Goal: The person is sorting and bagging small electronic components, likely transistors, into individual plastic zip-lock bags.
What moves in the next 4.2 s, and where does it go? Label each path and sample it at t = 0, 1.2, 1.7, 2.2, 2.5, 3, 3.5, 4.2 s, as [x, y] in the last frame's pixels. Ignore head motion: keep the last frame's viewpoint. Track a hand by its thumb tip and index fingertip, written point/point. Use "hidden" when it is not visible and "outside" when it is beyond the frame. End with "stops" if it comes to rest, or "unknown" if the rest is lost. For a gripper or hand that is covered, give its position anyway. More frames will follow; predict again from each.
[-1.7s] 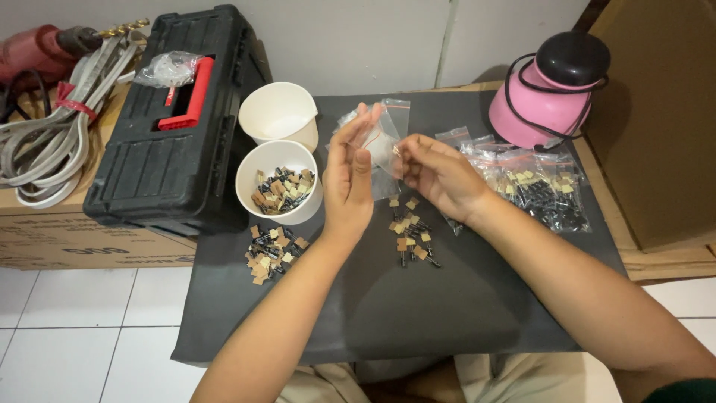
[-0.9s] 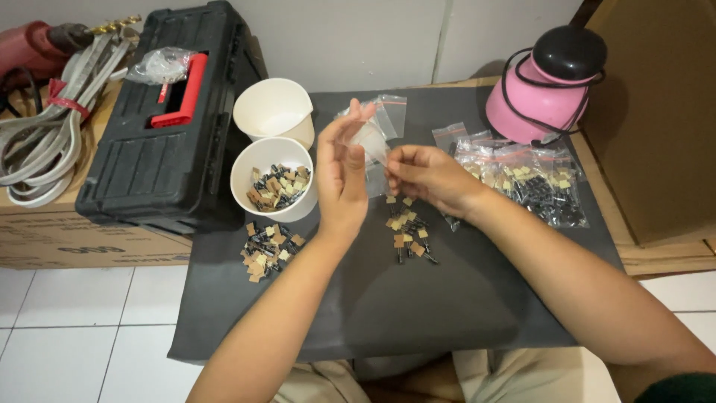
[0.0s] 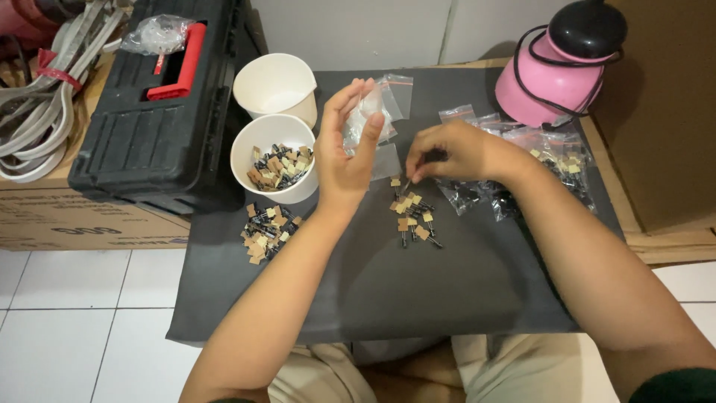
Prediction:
small clear zip-lock bag: [365, 118] [404, 142] [407, 147] [403, 171] [404, 187] [388, 163] [416, 132] [409, 120]
black component with tan tab: [408, 182] hidden hidden hidden hidden hidden [412, 151] [407, 138]
left hand: [381, 114]/[363, 83] [402, 137]/[412, 120] [390, 129]/[408, 110] [393, 130]/[409, 116] [373, 119]/[397, 111] [372, 119]/[392, 112] [402, 145]/[406, 139] [399, 143]/[391, 113]
right hand: [415, 181]/[412, 175] [428, 118]/[421, 115] [419, 128]/[425, 124] [398, 200]/[411, 163] [400, 226]/[392, 178] [410, 177]/[397, 167] [441, 113]/[451, 99] [432, 114]/[431, 112]

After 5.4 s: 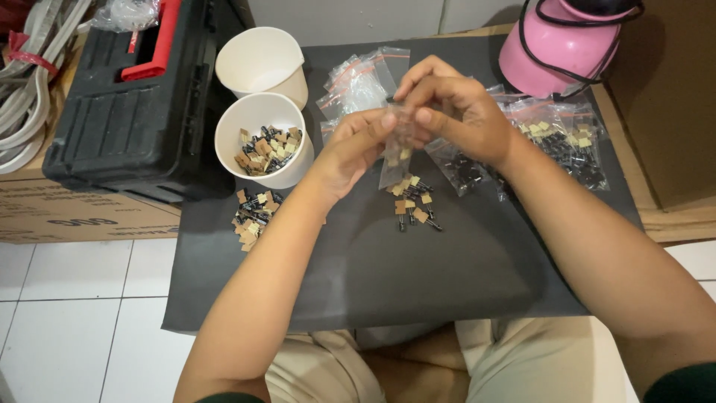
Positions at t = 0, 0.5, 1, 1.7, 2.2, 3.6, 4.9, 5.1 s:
small clear zip-lock bag: [397, 146] [365, 113] [359, 110] [381, 129] [391, 130] [392, 126] [366, 115] [365, 108]
black component with tan tab: [404, 154] [368, 117] [366, 117] [379, 141] [397, 140] hidden hidden hidden
black component with tan tab: [388, 165] [388, 165] [383, 171] [412, 79] [403, 91] hidden hidden hidden
black component with tan tab: hidden hidden hidden hidden [413, 179] [413, 179] [408, 176] [403, 133]
left hand: [391, 120]/[420, 121] [336, 83]/[373, 77] [325, 81]/[366, 69] [378, 102]/[399, 107] [380, 98]/[411, 105] [384, 101]/[410, 114] [344, 84]/[378, 68] [336, 77]/[374, 69]
right hand: [417, 117]/[409, 119] [405, 156]/[388, 149] [396, 162]/[388, 167] [418, 72]/[412, 60] [416, 87]/[415, 73] [413, 91]/[404, 111] [419, 189]/[409, 173] [414, 175]/[412, 155]

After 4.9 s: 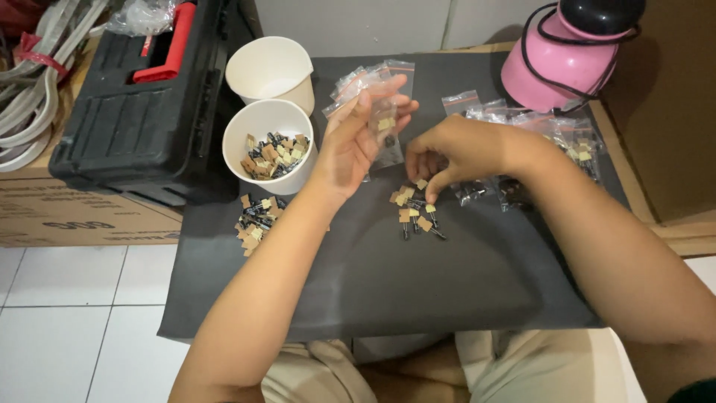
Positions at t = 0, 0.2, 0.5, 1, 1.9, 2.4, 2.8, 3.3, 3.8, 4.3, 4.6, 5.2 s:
small clear zip-lock bag: [384, 125] [383, 119] [383, 118] [394, 122] [387, 132] [375, 119] [376, 111] [378, 100] [380, 113] [394, 124] [396, 124] [386, 124]
black component with tan tab: [422, 186] [421, 143] [419, 52] [406, 91] hidden hidden hidden hidden hidden hidden hidden hidden
black component with tan tab: hidden hidden hidden hidden hidden [392, 196] [394, 160] [398, 108] [402, 45] [400, 97] [394, 105] hidden
left hand: [365, 95]/[397, 82] [357, 88]/[394, 82] [361, 93]/[400, 87] [376, 104]/[409, 97] [375, 106]/[395, 124] [352, 88]/[397, 86] [359, 88]/[394, 82] [353, 86]/[388, 74] [355, 94]/[395, 80] [375, 103]/[409, 98] [377, 105]/[408, 94] [368, 98]/[406, 85]
right hand: [431, 200]/[421, 183] [428, 186]/[426, 166] [445, 24]/[433, 31] [431, 72]/[407, 76] [394, 111]/[407, 125] [424, 134]/[437, 134] [401, 210]/[401, 179] [396, 193]/[388, 182] [418, 19]/[419, 13] [417, 81]/[407, 78] [413, 96]/[403, 89] [389, 102]/[405, 104]

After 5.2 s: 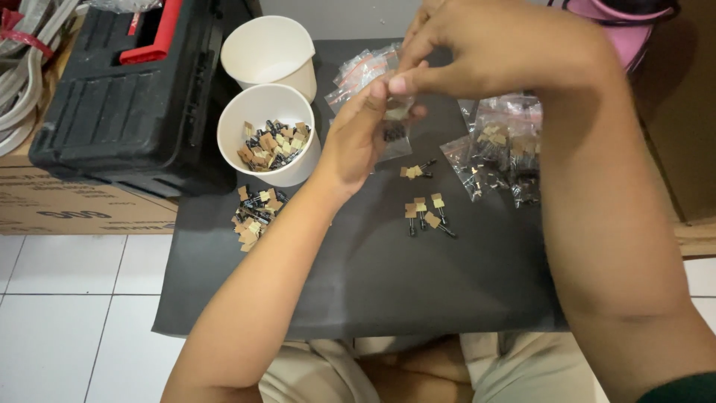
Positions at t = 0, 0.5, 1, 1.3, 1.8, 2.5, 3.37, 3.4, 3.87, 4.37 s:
small clear zip-lock bag: [395, 114] [393, 112] [378, 103] [377, 103] [375, 102] [381, 102] [399, 112] stops
black component with tan tab: [418, 170] [418, 170] [418, 170] [417, 175] [411, 166] [446, 57] [419, 71] [420, 67] [419, 68] [423, 63]
left hand: [377, 85]/[418, 71] [378, 90]/[419, 90] [353, 72]/[394, 63] [354, 72]/[395, 63] [349, 72]/[390, 66] [359, 79]/[394, 59] [377, 85]/[417, 81] [376, 84]/[415, 79] [380, 87]/[415, 85] [377, 89]/[418, 79]
right hand: [399, 89]/[416, 92] [428, 74]/[433, 55] [446, 169]/[431, 158] [431, 174]/[425, 159] [430, 165]/[427, 161] [457, 61]/[454, 44] [434, 54]/[429, 54] [435, 53]/[433, 52] [434, 48]/[427, 58] [441, 39]/[438, 42]

